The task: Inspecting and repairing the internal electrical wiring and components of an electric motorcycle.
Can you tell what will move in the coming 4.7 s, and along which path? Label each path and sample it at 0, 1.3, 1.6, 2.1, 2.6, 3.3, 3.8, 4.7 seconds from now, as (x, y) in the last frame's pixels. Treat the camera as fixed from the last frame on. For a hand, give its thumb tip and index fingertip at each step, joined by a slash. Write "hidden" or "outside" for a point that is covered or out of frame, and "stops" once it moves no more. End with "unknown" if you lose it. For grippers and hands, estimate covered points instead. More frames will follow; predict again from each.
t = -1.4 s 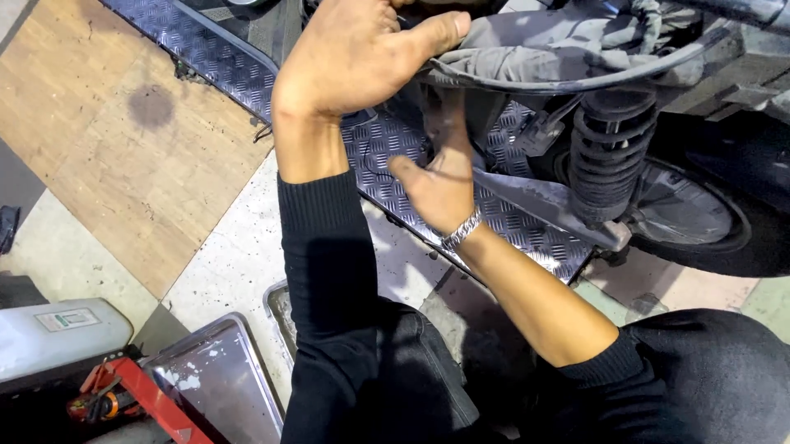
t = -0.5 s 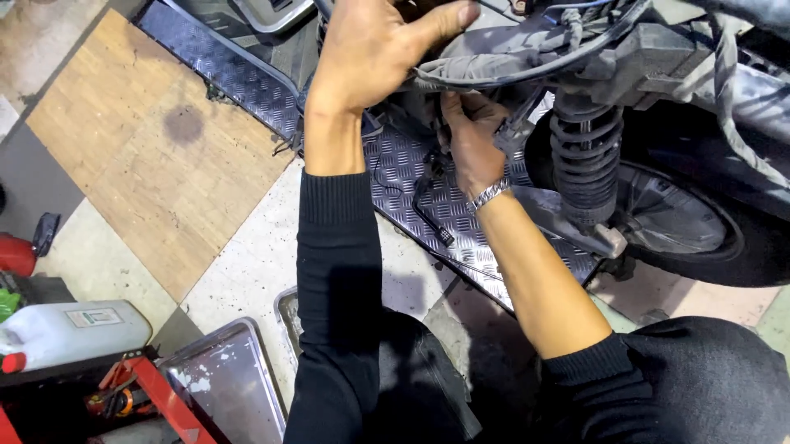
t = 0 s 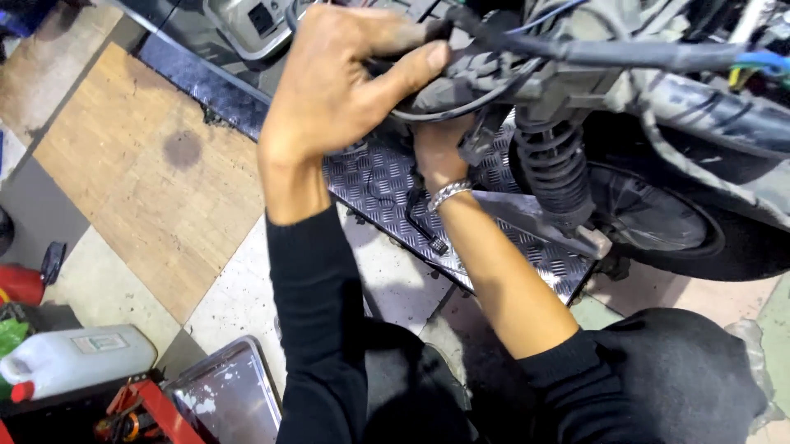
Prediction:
grey wiring harness bundle: (580, 52) hidden hidden hidden outside (630, 55) outside outside
left hand: (434, 62)/(418, 59) outside (413, 12)/outside (358, 48)/(352, 13) (512, 139)/(542, 54) (537, 194)/(538, 188) (534, 190)/(518, 191) outside
right hand: (413, 93)/(440, 73) (377, 155)/(410, 110) (365, 162)/(407, 106) (369, 168)/(405, 110) (403, 223)/(412, 196) (698, 59)/(677, 10) outside outside

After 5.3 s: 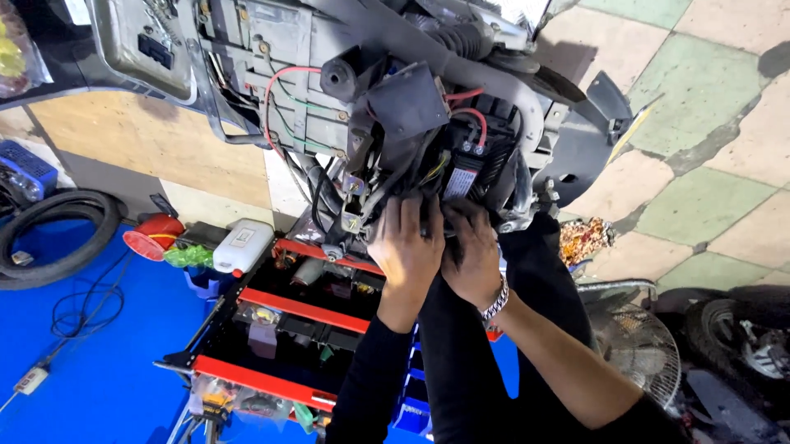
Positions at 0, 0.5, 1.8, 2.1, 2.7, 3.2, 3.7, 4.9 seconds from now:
grey wiring harness bundle: (413, 179) (411, 177) (417, 182) (417, 175) (414, 191) (412, 183) (409, 179) (407, 198)
left hand: (434, 196)/(422, 199) (434, 197)/(427, 195) (435, 215)/(436, 183) (430, 214)/(431, 184) (418, 221)/(403, 207) (432, 204)/(426, 190) (440, 201)/(437, 174) (378, 250)/(376, 237)
right hand: (446, 240)/(447, 205) (446, 235)/(447, 205) (443, 229)/(448, 203) (444, 229)/(447, 201) (444, 227)/(449, 205) (446, 227)/(453, 203) (435, 227)/(452, 202) (412, 252)/(408, 232)

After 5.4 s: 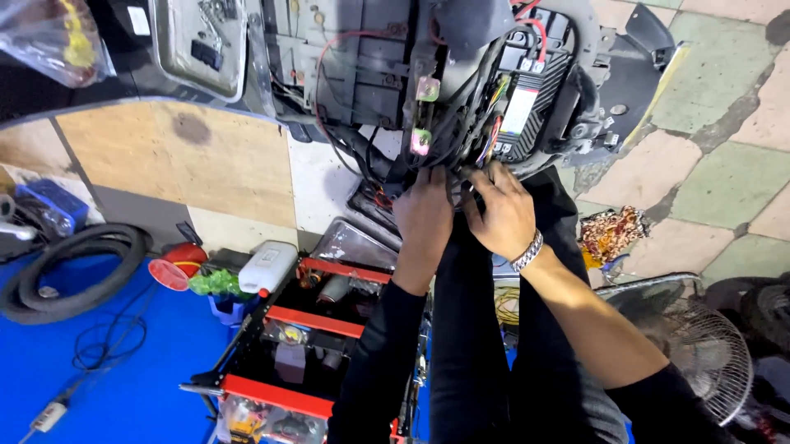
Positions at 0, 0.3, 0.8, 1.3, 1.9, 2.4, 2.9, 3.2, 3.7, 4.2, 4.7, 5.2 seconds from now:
grey wiring harness bundle: (467, 133) (476, 103) (474, 98) (488, 81) (453, 112) (445, 128) (448, 104) (451, 104) (421, 127) hidden hidden hidden
black motor controller with white label: (523, 111) (523, 111) (523, 111) (518, 110) (520, 106) (533, 89) (521, 100) (523, 104) (484, 105) hidden hidden hidden
small black plastic cover: (206, 54) (206, 54) (206, 54) (206, 54) (206, 54) (206, 54) (206, 54) (206, 54) (206, 54) (206, 54) (204, 55) (181, 62)
left hand: (446, 188)/(440, 177) (490, 128)/(476, 114) (487, 113)/(475, 100) (496, 103)/(488, 86) (501, 113)/(495, 85) (516, 95)/(507, 89) (502, 99)/(497, 97) (504, 100)/(501, 103) (371, 174)/(366, 165) (219, 56)/(217, 56) (202, 51)/(195, 48) (209, 66)/(203, 62)
right hand: (466, 199)/(466, 170) (476, 204)/(477, 178) (492, 184)/(512, 137) (494, 175)/(527, 107) (483, 182)/(519, 118) (474, 182)/(518, 117) (480, 181)/(515, 110) (476, 181)/(516, 114) (420, 185)/(427, 128) (240, 120)/(235, 93) (261, 114)/(258, 88) (258, 83)/(256, 64)

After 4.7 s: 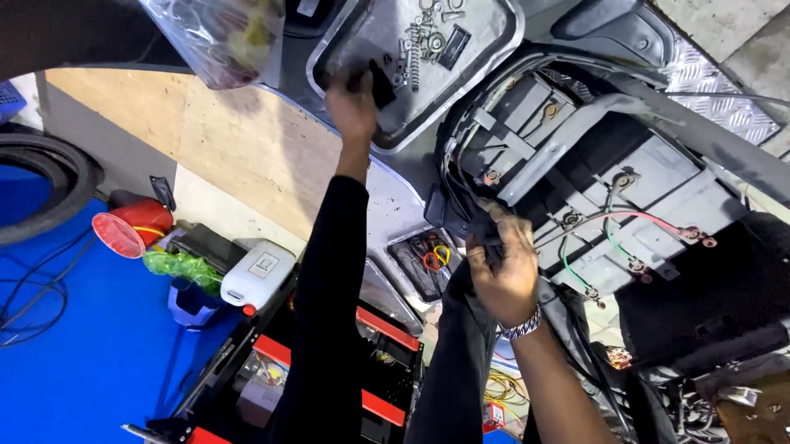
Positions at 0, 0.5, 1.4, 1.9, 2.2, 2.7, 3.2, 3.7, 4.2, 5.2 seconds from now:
small black plastic cover: (378, 84) (348, 82) (356, 85) stops
small metal bolts: hidden hidden hidden hidden hidden hidden outside (359, 71) (394, 68) (499, 332)
left hand: (370, 72)/(361, 63) (369, 93)/(364, 85) (428, 67)/(425, 50) (421, 57)/(418, 49) (427, 46)/(431, 28) (397, 78)/(400, 73) (401, 12)/(405, 2) (360, 61)/(367, 64) (409, 86)/(399, 76) (488, 337)/(508, 322)
right hand: (475, 243)/(488, 212) (466, 182)/(479, 163) (465, 184)/(475, 166) (464, 183)/(472, 165) (464, 184)/(474, 165) (462, 184)/(475, 165) (464, 184)/(473, 168) (463, 187)/(473, 169) (464, 186)/(473, 167) (541, 373)/(549, 344)

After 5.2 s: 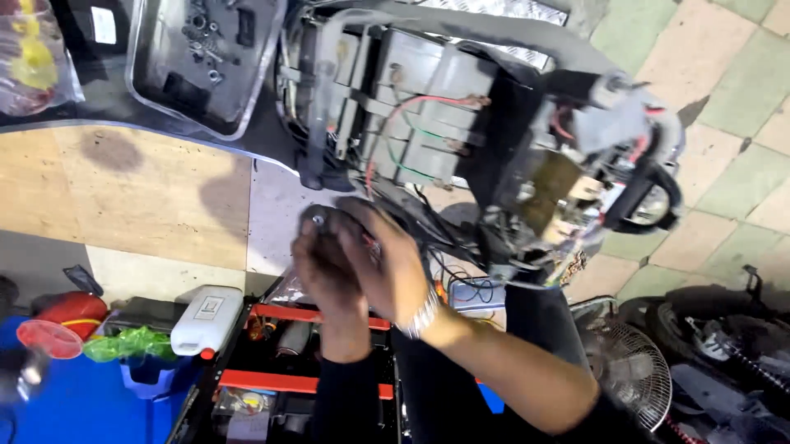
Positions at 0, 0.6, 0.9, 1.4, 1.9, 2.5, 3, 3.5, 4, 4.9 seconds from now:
black motor controller with white label: hidden (634, 191) (634, 191) (597, 197) (594, 185) (602, 166) (603, 181) (603, 194) (610, 185) (595, 181)
small metal bolts: (320, 222) (694, 301) (683, 252) hidden hidden hidden hidden hidden hidden hidden
left hand: (310, 228)/(325, 212) (648, 296)/(667, 288) (661, 257)/(675, 244) (607, 227)/(589, 239) (603, 218)/(571, 225) (618, 221)/(585, 219) (624, 224)/(590, 227) (640, 179)/(603, 179) (629, 172)/(586, 178) (621, 171)/(570, 177)
right hand: (352, 234)/(349, 210) (734, 330)/(756, 314) outside (725, 152)/(720, 140) (656, 135)/(650, 131) (665, 116)/(663, 116) (678, 123)/(673, 115) (680, 150)/(675, 143) (666, 153)/(657, 147) (693, 165)/(681, 160)

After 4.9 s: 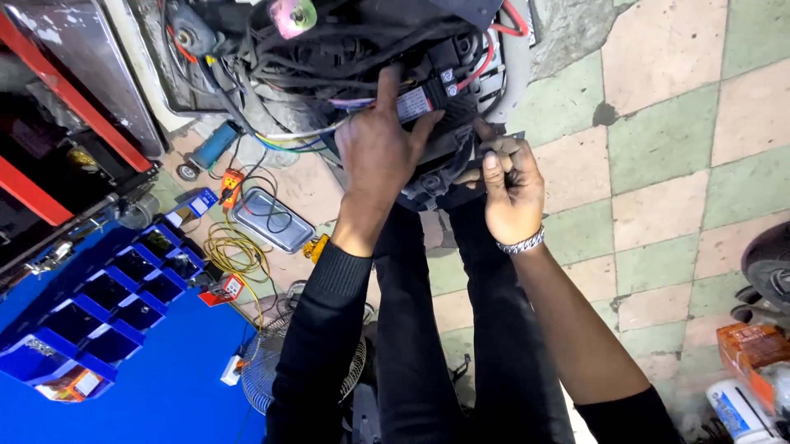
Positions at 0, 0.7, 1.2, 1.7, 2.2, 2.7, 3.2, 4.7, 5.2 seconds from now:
left hand: (437, 113)/(392, 67) (426, 123)/(381, 77) (423, 117)/(383, 67) (432, 105)/(393, 57) (373, 161)/(342, 150) (386, 152)/(353, 135) (390, 148)/(357, 131) (383, 147)/(356, 131) (320, 153)/(325, 149)
right hand: (489, 156)/(487, 149) (501, 172)/(500, 166) (511, 176)/(506, 174) (493, 153)/(498, 141) (463, 128)/(466, 121) (467, 125)/(478, 127) (471, 123)/(480, 125) (406, 182)/(419, 170) (352, 146)/(361, 142)

